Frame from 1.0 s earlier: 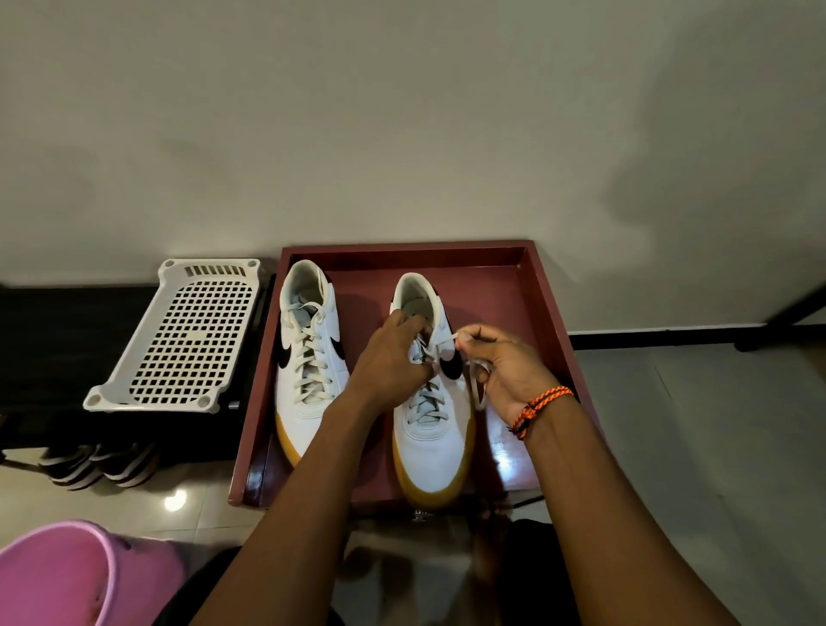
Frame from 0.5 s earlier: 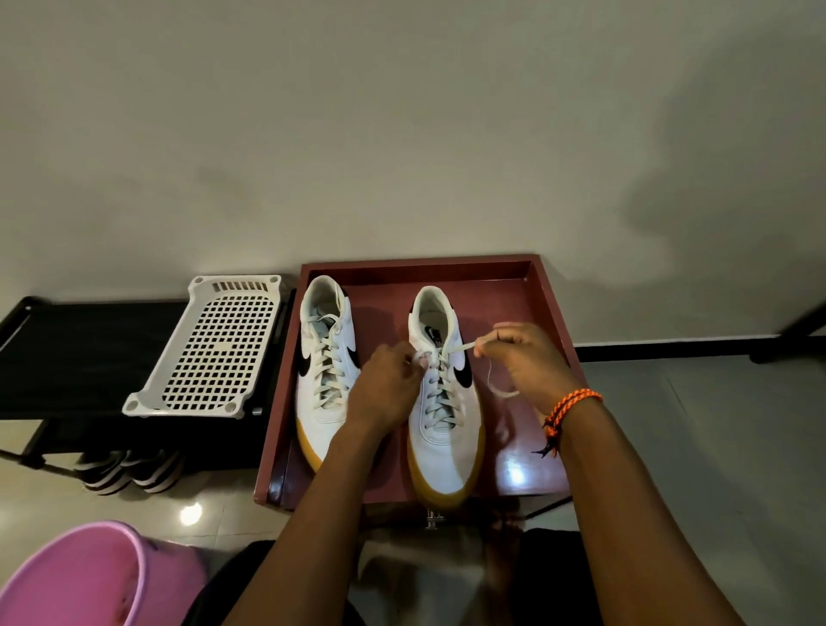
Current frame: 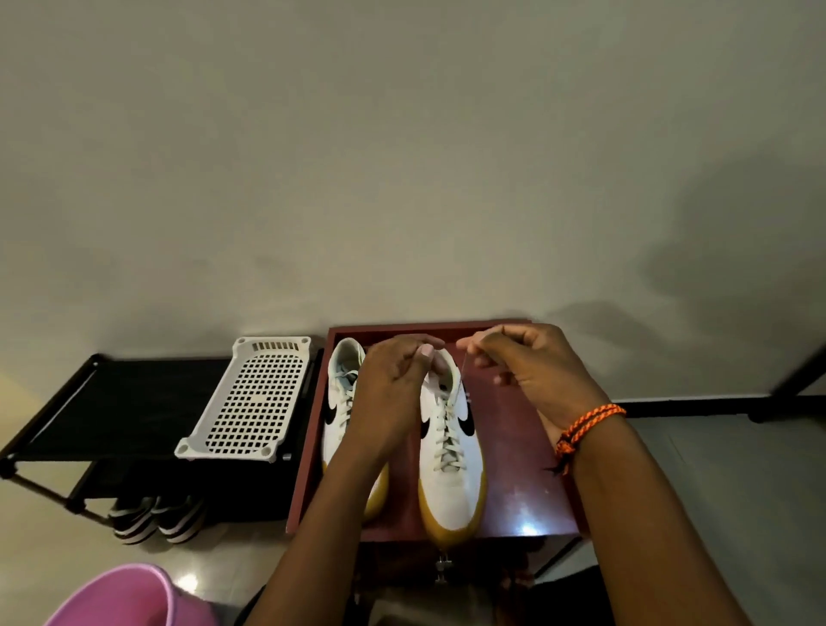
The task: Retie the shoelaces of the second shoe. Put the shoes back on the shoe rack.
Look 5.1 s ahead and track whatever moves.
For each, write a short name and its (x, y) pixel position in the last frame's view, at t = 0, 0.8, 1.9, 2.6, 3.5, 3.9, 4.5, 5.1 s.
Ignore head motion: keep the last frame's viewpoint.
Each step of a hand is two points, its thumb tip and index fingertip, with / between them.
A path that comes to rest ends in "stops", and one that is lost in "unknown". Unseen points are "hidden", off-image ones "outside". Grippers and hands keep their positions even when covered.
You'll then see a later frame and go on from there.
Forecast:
white sneaker with black swoosh: (450, 454) (450, 454) (450, 454) (448, 447) (424, 427) (430, 430) (292, 475) (144, 523)
white sneaker with black swoosh: (343, 416) (343, 416) (343, 416) (343, 416) (343, 416) (343, 416) (410, 373) (151, 426)
white shoelace: (447, 398) (453, 347) (445, 334) (444, 411) (429, 447) (421, 464) (421, 464) (117, 531)
left hand: (425, 343)/(443, 370) (449, 272)/(446, 265) (432, 358)/(444, 364) (427, 366)/(431, 367) (436, 376)/(420, 358) (497, 404)/(497, 419) unknown
right hand: (479, 338)/(468, 351) (462, 284)/(473, 267) (462, 258)/(470, 250) (447, 369)/(436, 369) (457, 354)/(458, 359) (482, 358)/(477, 357) (497, 365)/(471, 372) (259, 407)/(234, 398)

